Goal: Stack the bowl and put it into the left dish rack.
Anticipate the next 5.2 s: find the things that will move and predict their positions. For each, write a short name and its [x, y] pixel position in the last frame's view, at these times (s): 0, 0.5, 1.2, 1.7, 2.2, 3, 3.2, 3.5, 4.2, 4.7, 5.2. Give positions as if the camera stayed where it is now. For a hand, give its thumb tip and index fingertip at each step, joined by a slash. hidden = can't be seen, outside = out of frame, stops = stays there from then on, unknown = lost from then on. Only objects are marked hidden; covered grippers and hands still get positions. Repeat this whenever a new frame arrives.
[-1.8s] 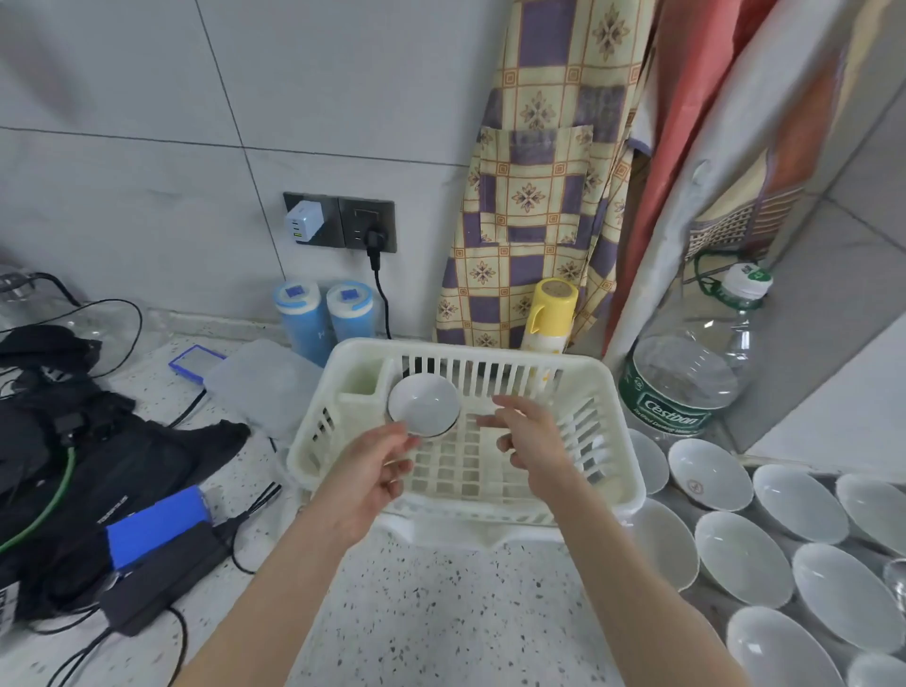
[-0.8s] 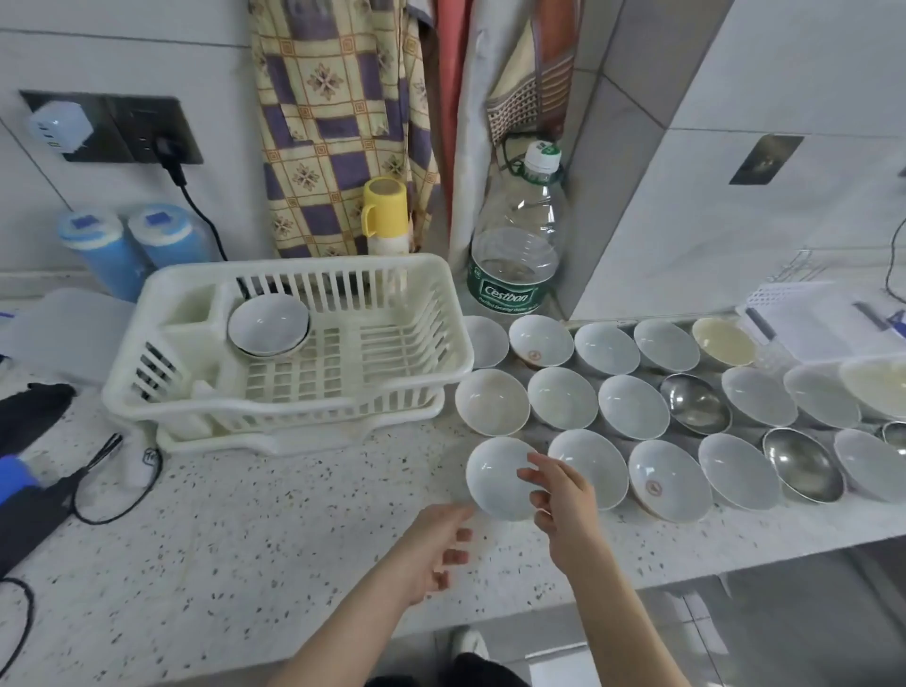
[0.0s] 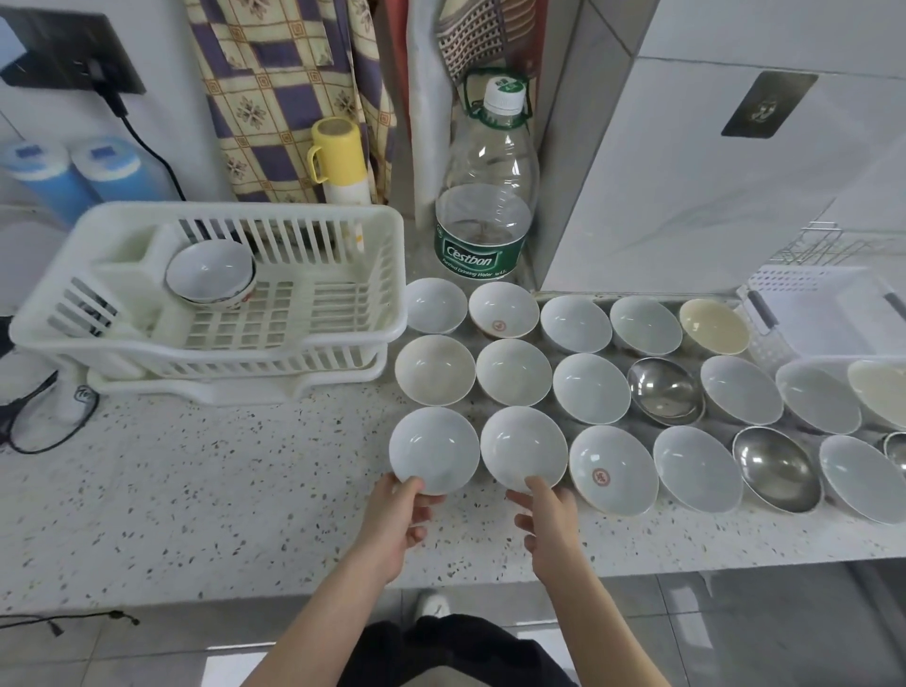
white ceramic bowl: [435, 450] [418, 435] [113, 290] [48, 202] [112, 186] [123, 194] [130, 198] [150, 211] [172, 234] [183, 254] [197, 257]
white ceramic bowl: [524, 448] [515, 442] [317, 266] [173, 241] [191, 248] [186, 255] [185, 256] [142, 251] [142, 251] hidden hidden
left hand: [420, 491]/[420, 473] [396, 476]/[406, 461] [118, 344]/[136, 335] [63, 246]/[82, 245] [115, 227]/[135, 225] [118, 228]/[142, 229] [126, 232]/[145, 232] [139, 239]/[158, 243] [157, 246]/[155, 224] [168, 264]/[172, 243] [173, 256]/[175, 244]
right hand: [527, 483]/[529, 480] [530, 487]/[522, 485] [369, 323]/[359, 331] [237, 269]/[222, 273] [251, 263]/[243, 285] [257, 264]/[246, 286] [252, 262]/[249, 287] [234, 222]/[226, 242] [243, 255]/[228, 255] [249, 273]/[234, 269] [240, 254]/[253, 246]

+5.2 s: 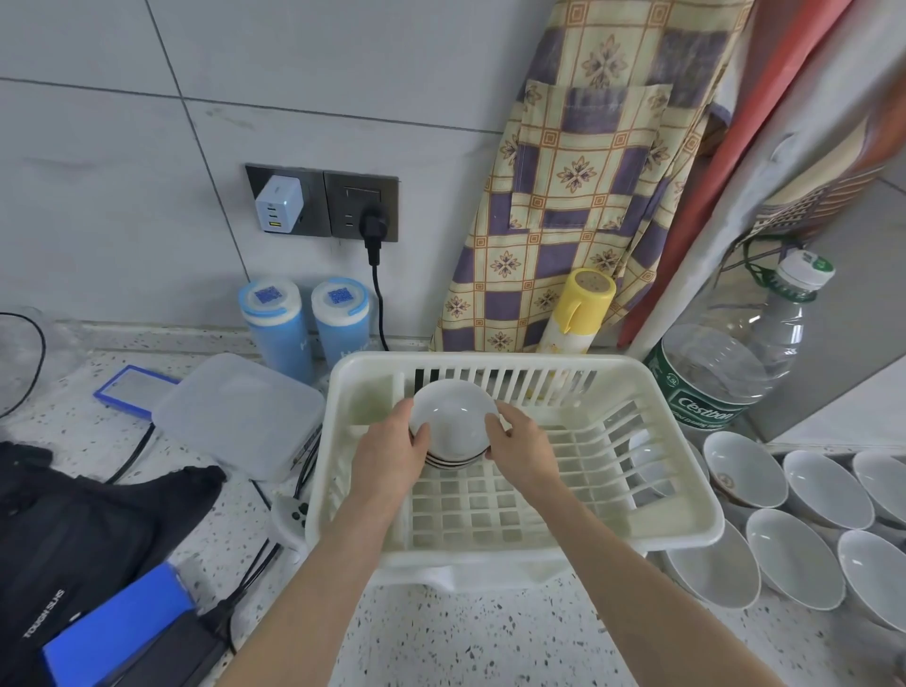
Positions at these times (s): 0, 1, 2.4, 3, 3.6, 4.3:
off-white ceramic bowl: [716, 567] [716, 567] [716, 567] [723, 559] [760, 613] [587, 534]
pale white ceramic bowl: [794, 558] [794, 558] [794, 558] [794, 558] [862, 544] [792, 470]
left hand: [425, 417]/[414, 397] [446, 436]/[407, 387] [722, 606]/[721, 636] [696, 586]/[691, 582] [709, 634]/[716, 628] [527, 569]/[541, 563]
right hand: [492, 414]/[488, 397] [488, 429]/[483, 444] [810, 610]/[780, 607] [806, 595]/[789, 596] [874, 601]/[862, 592] [816, 532]/[804, 533]

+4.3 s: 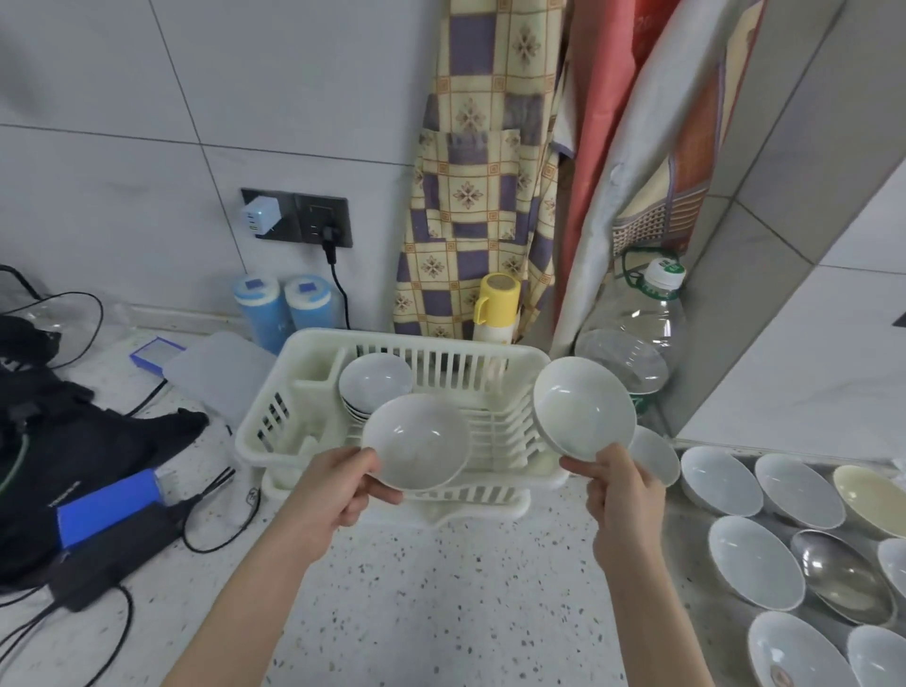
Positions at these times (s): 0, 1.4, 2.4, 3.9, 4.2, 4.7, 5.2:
off-white ceramic bowl: [415, 442] [385, 350] [388, 344] [453, 385] [449, 392] [446, 401] [438, 404]
pale white ceramic bowl: [583, 409] [451, 407] [449, 408] [435, 415] [435, 415] hidden hidden
left hand: [373, 468]/[387, 466] [360, 375]/[372, 372] [362, 367]/[373, 365] [417, 391]/[416, 369] [422, 404]/[423, 380] [427, 416]/[421, 384] [412, 386]/[424, 383]
right hand: [598, 459]/[586, 457] [466, 431]/[464, 418] [457, 434]/[458, 429] [484, 398]/[487, 385] [480, 402]/[485, 391] [481, 399]/[486, 391] [495, 383]/[502, 374]

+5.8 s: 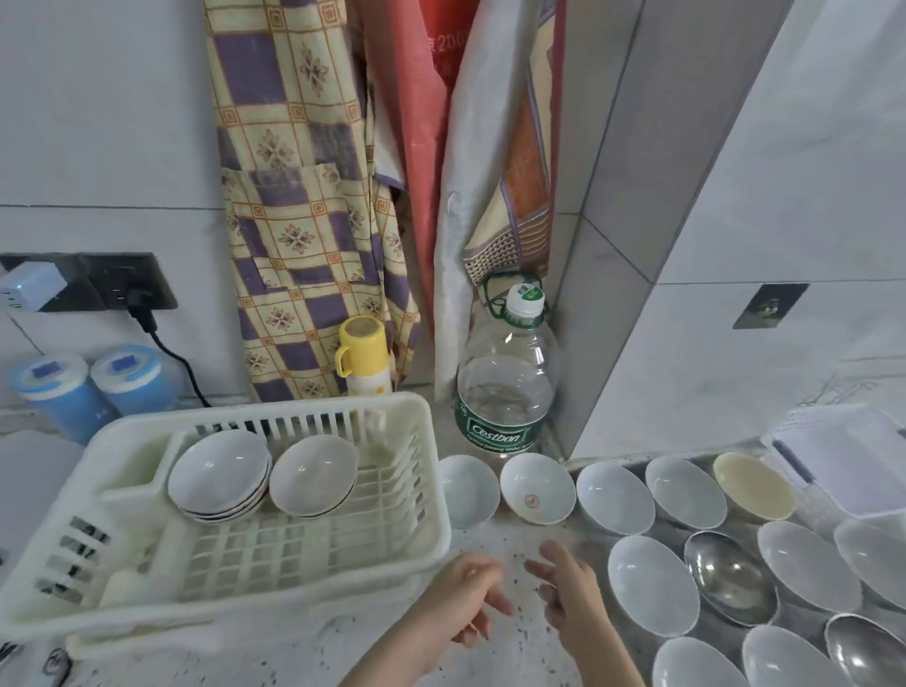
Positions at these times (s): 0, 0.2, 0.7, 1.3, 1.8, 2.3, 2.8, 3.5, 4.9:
white ceramic bowl: [467, 490] [467, 490] [468, 495] [531, 569] [313, 491] [205, 452] [243, 427] [245, 430] [318, 453]
white bowl with red emblem: [537, 487] [537, 487] [540, 492] [590, 453] [463, 428] [332, 445] [323, 463] [320, 474] [286, 493]
left hand: [496, 567]/[503, 572] [500, 532]/[493, 539] [468, 533]/[460, 514] [490, 609]/[495, 569] [285, 537]/[301, 497] [186, 498]/[206, 472] [223, 466]/[242, 461] [222, 463]/[242, 452] [268, 519]/[274, 530]
right hand: [541, 548]/[534, 558] [542, 516]/[533, 530] [551, 527]/[546, 522] [599, 501]/[592, 496] [476, 478]/[462, 473] [345, 472]/[365, 449] [348, 478]/[350, 457] [347, 485]/[349, 463] [357, 472]/[361, 455]

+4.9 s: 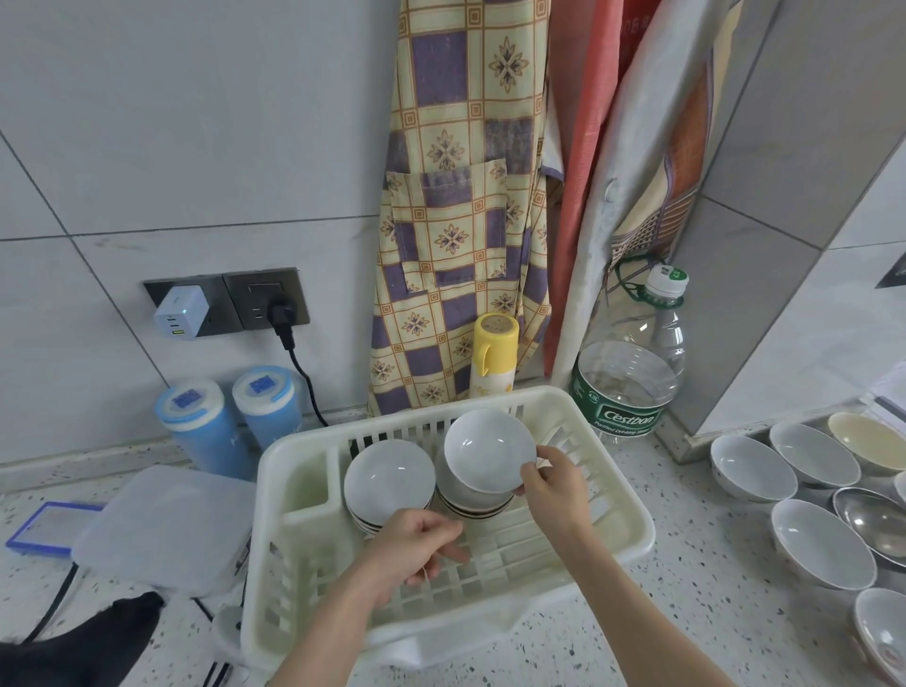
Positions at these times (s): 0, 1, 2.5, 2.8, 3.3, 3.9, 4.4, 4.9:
white bowl with red emblem: [883, 633] [883, 633] [883, 633] [883, 633] [883, 633] [864, 645] [845, 642] [762, 628]
left hand: [460, 522]/[464, 532] [476, 536]/[470, 497] [452, 534]/[459, 515] [463, 550]/[483, 533] [716, 643]/[710, 625] [905, 669]/[881, 659] [888, 682]/[877, 657] [813, 685]/[803, 665]
right hand: [527, 467]/[522, 450] [511, 463]/[514, 456] [530, 454]/[518, 471] [555, 464]/[545, 440] [749, 563]/[727, 539] outside outside [879, 579]/[874, 598]

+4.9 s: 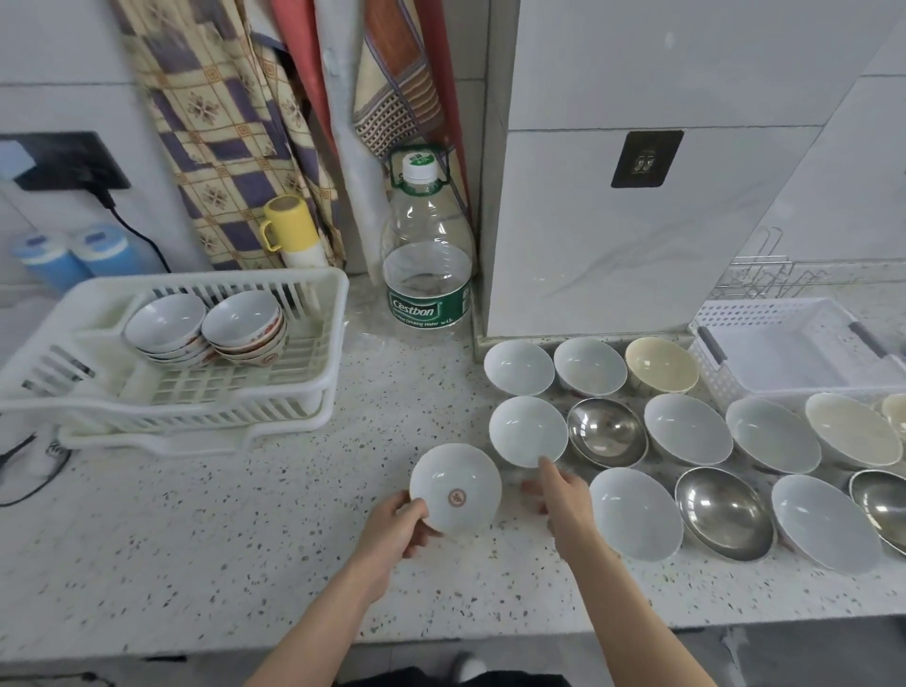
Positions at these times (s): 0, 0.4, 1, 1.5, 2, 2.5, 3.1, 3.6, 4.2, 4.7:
white bowl with red emblem: [456, 489] [420, 454] [188, 353] [71, 318] [135, 309] [135, 310] [140, 313] [145, 319] [169, 330] [168, 339]
white bowl with floral exterior: [528, 431] [529, 436] [371, 349] [200, 357] [191, 378] [192, 383] [206, 388] [212, 389] [221, 391] [213, 392]
left hand: [424, 515]/[433, 505] [379, 486]/[392, 475] [130, 396]/[145, 384] [11, 350]/[34, 346] [76, 333]/[86, 327] [67, 331]/[88, 323] [70, 331]/[89, 323] [71, 336]/[95, 334] [99, 341]/[115, 343] [92, 344]/[105, 353]
right hand: [542, 459]/[532, 473] [539, 473]/[536, 466] [375, 382]/[369, 376] [219, 352]/[208, 366] [206, 360]/[209, 369] [210, 368]/[205, 385] [221, 385]/[223, 390] [236, 392]/[220, 388] [244, 387]/[242, 392] [219, 409]/[238, 394]

